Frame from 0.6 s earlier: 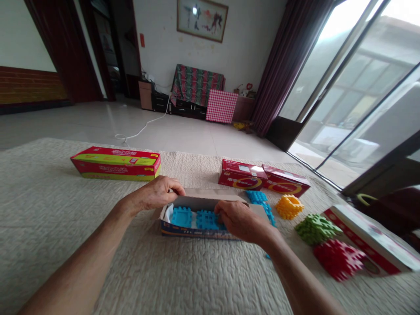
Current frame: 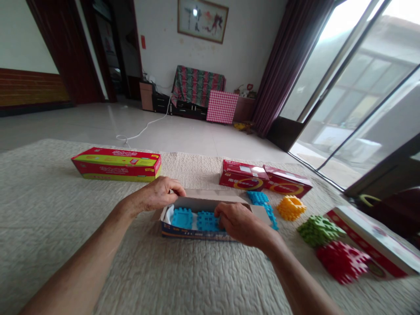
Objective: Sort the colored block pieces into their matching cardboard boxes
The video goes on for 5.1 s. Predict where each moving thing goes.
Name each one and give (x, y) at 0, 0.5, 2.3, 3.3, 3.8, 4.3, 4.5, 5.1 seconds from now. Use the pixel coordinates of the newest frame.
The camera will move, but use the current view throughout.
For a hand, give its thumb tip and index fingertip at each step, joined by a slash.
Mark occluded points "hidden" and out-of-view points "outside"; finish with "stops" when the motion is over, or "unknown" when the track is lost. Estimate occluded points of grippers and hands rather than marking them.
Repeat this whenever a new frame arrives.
blue square block piece: hidden hidden (254, 193) (278, 209) (281, 256) (281, 256) (291, 233) (236, 216)
right hand: (225, 216)/(217, 220) (221, 222)/(215, 219) (248, 191)/(256, 189) (277, 209)/(278, 208) (288, 272)/(280, 248) (298, 270)/(276, 250) (297, 245)/(284, 225) (247, 225)/(234, 209)

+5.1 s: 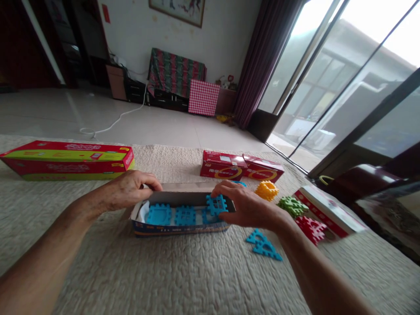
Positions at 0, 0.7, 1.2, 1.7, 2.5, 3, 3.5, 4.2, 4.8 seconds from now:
blue square block piece: (217, 205) (209, 213) stops
blue square frame piece: hidden hidden hidden hidden (247, 200) (248, 203) (246, 226) (255, 206) (180, 189)
right hand: (226, 213)/(213, 199) (222, 204)/(212, 210) (216, 211)/(211, 216) (218, 212)/(219, 219) (243, 205)/(251, 198) (244, 213)/(251, 205) (250, 236)/(245, 219) (252, 213)/(249, 199) (174, 201)/(168, 182)

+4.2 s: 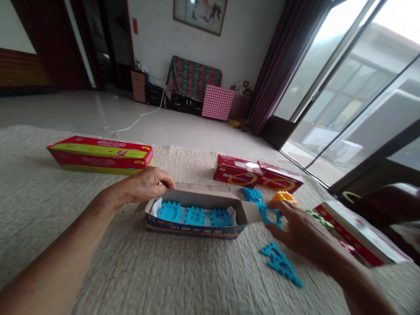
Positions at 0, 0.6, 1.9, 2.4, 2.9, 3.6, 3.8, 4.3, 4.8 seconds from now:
blue square frame piece: (270, 216) (197, 190) (169, 211) stops
blue square block piece: hidden hidden hidden hidden hidden (261, 211) (261, 209) (257, 228) (255, 227)
right hand: (269, 223)/(266, 208) (194, 202)/(189, 182) (179, 204)/(172, 212) (177, 205)/(167, 210) (248, 189)/(240, 193) (265, 202)/(268, 201) (254, 209)/(263, 200) (256, 220)/(260, 212) (261, 235)/(253, 219)

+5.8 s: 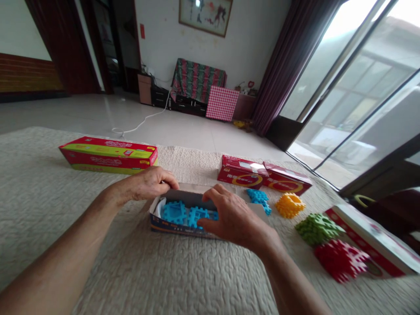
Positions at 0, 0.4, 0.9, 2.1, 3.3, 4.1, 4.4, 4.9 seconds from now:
blue square block piece: (201, 217) (213, 216) stops
blue square frame piece: hidden hidden (258, 195) (267, 204) (267, 204) (273, 202) (280, 198) (283, 202)
left hand: (165, 189)/(177, 195) (168, 189)/(176, 194) (171, 189)/(175, 194) (172, 190)/(177, 193) (179, 193)/(185, 195) (187, 190)/(192, 193) stops
right hand: (205, 220)/(205, 204) (266, 178)/(260, 179) (251, 193)/(257, 186) (264, 207)/(270, 198) (265, 207)/(267, 200) (273, 207)/(273, 200) (279, 204)/(283, 197) (283, 210)/(285, 206)

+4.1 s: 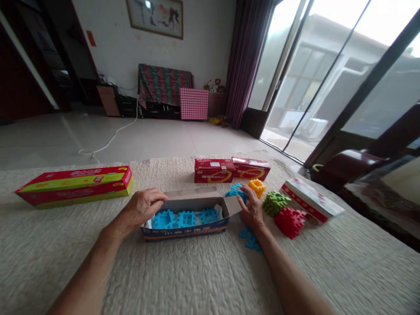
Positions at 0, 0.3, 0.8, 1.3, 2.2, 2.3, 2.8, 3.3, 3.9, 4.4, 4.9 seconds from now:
blue square frame piece: (239, 191) (243, 187) (244, 190) (244, 221) (234, 199) (218, 201) (210, 206) (204, 212) stops
left hand: (162, 201)/(168, 202) (161, 201)/(169, 202) (161, 201)/(167, 203) (161, 202)/(167, 203) (160, 201)/(167, 203) (160, 202)/(167, 203) (159, 201)/(167, 203) (160, 203)/(165, 204) (158, 203)/(162, 203) (158, 203)/(162, 204) (153, 203)/(162, 205)
right hand: (238, 196)/(239, 189) (242, 192)/(245, 185) (244, 196)/(246, 193) (247, 226)/(240, 218) (239, 209)/(228, 194) (225, 208)/(212, 196) (218, 212)/(206, 201) (242, 186)/(233, 180) (239, 200)/(235, 190) (240, 202)/(232, 190) (237, 193)/(234, 183)

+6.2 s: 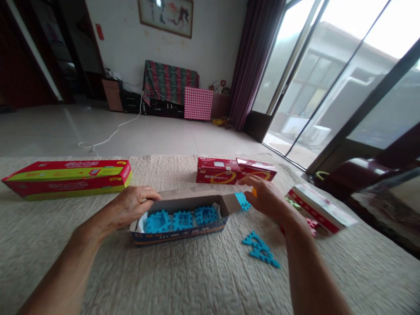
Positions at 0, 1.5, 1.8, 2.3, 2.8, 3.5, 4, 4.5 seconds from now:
solid blue square piece: (242, 200) (197, 205) (168, 212) (159, 221) stops
blue square frame piece: hidden (239, 203) (239, 203) (241, 202) (242, 202) (242, 201) (235, 226) (250, 199)
left hand: (152, 202)/(161, 205) (146, 203)/(159, 205) stops
right hand: (248, 193)/(238, 185) (193, 218)/(189, 197) (163, 222)/(157, 205) (184, 195)/(179, 183) (248, 207)/(233, 195) (239, 209)/(240, 198) (238, 238)/(229, 217) (247, 204)/(246, 193)

